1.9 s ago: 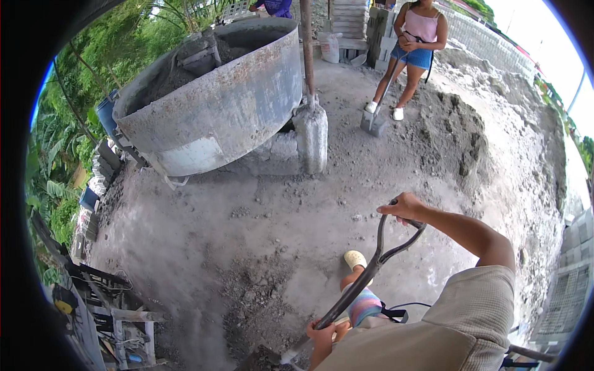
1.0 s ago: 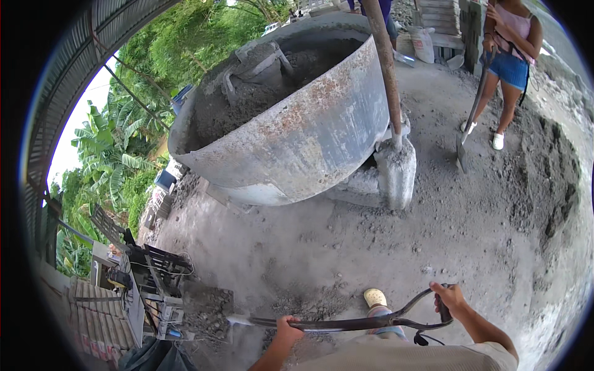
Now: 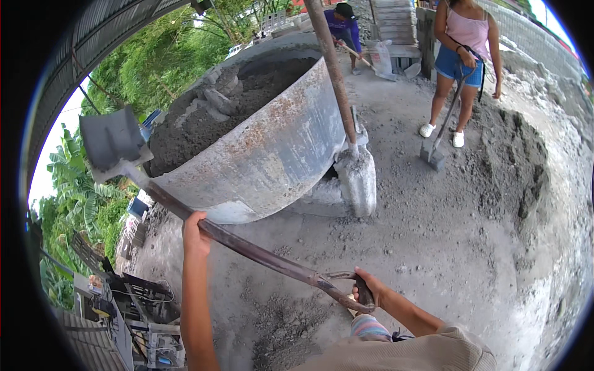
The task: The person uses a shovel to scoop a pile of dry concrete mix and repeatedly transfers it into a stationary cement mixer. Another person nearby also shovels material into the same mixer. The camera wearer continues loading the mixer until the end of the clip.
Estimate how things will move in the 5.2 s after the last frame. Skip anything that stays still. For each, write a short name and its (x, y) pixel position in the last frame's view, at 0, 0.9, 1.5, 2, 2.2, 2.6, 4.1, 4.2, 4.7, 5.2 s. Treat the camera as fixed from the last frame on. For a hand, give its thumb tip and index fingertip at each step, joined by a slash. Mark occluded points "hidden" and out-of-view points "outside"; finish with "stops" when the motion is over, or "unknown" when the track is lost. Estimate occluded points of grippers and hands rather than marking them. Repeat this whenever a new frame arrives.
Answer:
metal shovel with D-handle: (227, 239) outside (369, 326) (366, 276) (306, 305) (321, 317) (219, 198) (222, 176) (220, 231) outside
left hand: (202, 215)/(201, 217) outside (355, 325)/(357, 329) (359, 272)/(361, 275) (303, 306)/(304, 308) (318, 318)/(319, 320) (203, 179)/(200, 181) (208, 154)/(204, 157) (199, 210)/(199, 216) outside
right hand: (357, 269)/(354, 283) (359, 348)/(369, 341) (438, 252)/(446, 262) (405, 206)/(416, 214) (314, 243)/(324, 245) (341, 266)/(349, 270) (346, 219)/(348, 231) (336, 225)/(336, 235) (362, 230)/(364, 245) (370, 326)/(381, 321)

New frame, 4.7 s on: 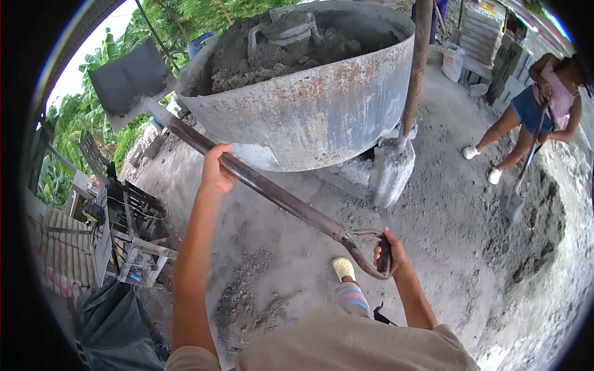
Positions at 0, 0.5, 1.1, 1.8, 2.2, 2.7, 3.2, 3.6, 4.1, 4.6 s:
metal shovel with D-handle: (246, 175) (269, 357) (283, 354) (299, 308) (298, 329) (309, 357) (297, 312) (241, 152) (244, 125) (290, 322)
left hand: (231, 146)/(228, 152) (246, 343)/(249, 346) (260, 344)/(262, 348) (297, 304)/(298, 307) (294, 324)/(294, 326) (305, 349)/(305, 353) (283, 313)/(281, 316) (232, 128)/(229, 132) (235, 102)/(231, 106) (277, 315)/(280, 319)
right hand: (387, 229)/(382, 244) (357, 328)/(366, 326) (367, 324)/(373, 326) (333, 272)/(342, 279) (346, 306)/(352, 312) (397, 328)/(405, 337) (402, 283)/(404, 292) (369, 213)/(366, 227) (368, 198)/(362, 212) (382, 258)/(392, 265)

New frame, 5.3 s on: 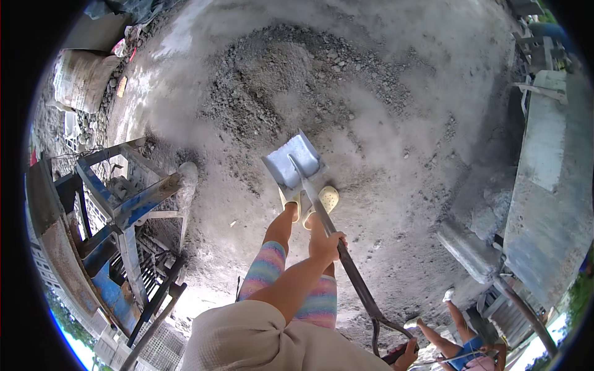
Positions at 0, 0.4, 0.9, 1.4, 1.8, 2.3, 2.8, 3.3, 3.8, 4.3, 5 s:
metal shovel with D-handle: (343, 252) (287, 157) (295, 142) (322, 202) (352, 282) (512, 218) (579, 243) (386, 201) (338, 185) (437, 212) (440, 139)
left hand: (337, 234)/(334, 231) (291, 145)/(289, 148) (294, 127)/(294, 132) (320, 188)/(319, 192) (343, 253)/(343, 257) (526, 192)/(526, 190) (587, 244)/(588, 237) (400, 150)/(393, 154) (301, 115)/(295, 122) (432, 193)/(429, 194) (423, 125)/(421, 127)
right hand: (412, 339)/(404, 344) (359, 250)/(348, 258) (355, 211)/(347, 217) (397, 277)/(388, 283) (427, 351)/(417, 353) (450, 300)/(442, 302) (477, 296)/(471, 297) (422, 318)/(407, 322) (452, 284)/(435, 291) (474, 300)/(464, 306) (515, 206)/(510, 218)

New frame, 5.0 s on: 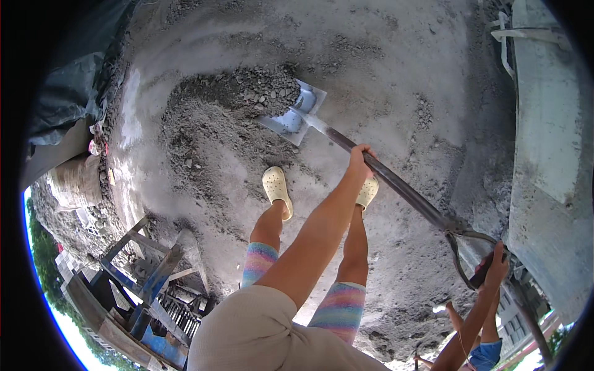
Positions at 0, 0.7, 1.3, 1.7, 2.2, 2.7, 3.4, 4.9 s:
metal shovel with D-handle: (379, 168) (388, 204) (304, 146) (283, 150) (308, 229) (387, 282) hidden (318, 258)
left hand: (364, 144)/(361, 149) (373, 172)/(373, 177) (301, 132)/(300, 137) (272, 134)/(272, 139) (298, 203)/(296, 207) (376, 212)/(370, 214) unknown
right hand: (500, 243)/(491, 259) (503, 283)/(493, 292) (451, 193)/(445, 209) (398, 191)/(389, 202) (438, 309)/(423, 321) (437, 346)/(421, 354) (460, 341)/(445, 347) (392, 333)/(383, 338)

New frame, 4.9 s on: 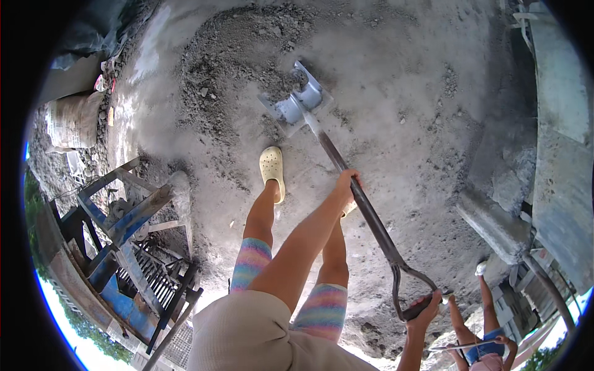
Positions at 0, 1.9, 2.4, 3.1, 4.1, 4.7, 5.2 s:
metal shovel with D-handle: (356, 191) (213, 228) (206, 218) (253, 215) (252, 149) (243, 126) hidden
left hand: (353, 172)/(351, 175) (231, 209)/(229, 213) (224, 194)/(222, 195) (268, 198)/(265, 199) (255, 133)/(251, 136) (270, 137)/(265, 141) unknown
right hand: (440, 293)/(426, 301) (252, 321)/(245, 322) (242, 325)/(232, 324) (298, 338)/(282, 339) (321, 264)/(306, 271) (362, 336)/(346, 335) (490, 284)/(479, 288)

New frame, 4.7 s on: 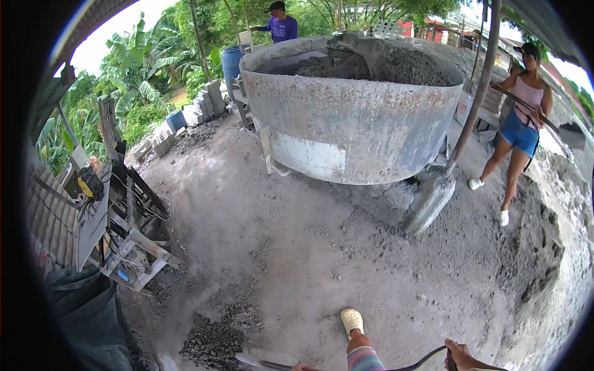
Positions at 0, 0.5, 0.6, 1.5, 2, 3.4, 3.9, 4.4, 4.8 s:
metal shovel with D-handle: (288, 368) (336, 148) (337, 128) outside outside (122, 362) outside outside outside
left hand: (304, 362)/(304, 365) (331, 122)/(327, 125) (332, 101)/(326, 103) outside outside (134, 339)/(132, 344) outside outside outside
right hand: (449, 342)/(450, 351) (423, 254)/(418, 268) (408, 248)/(407, 262) (354, 362)/(366, 358) outside unknown

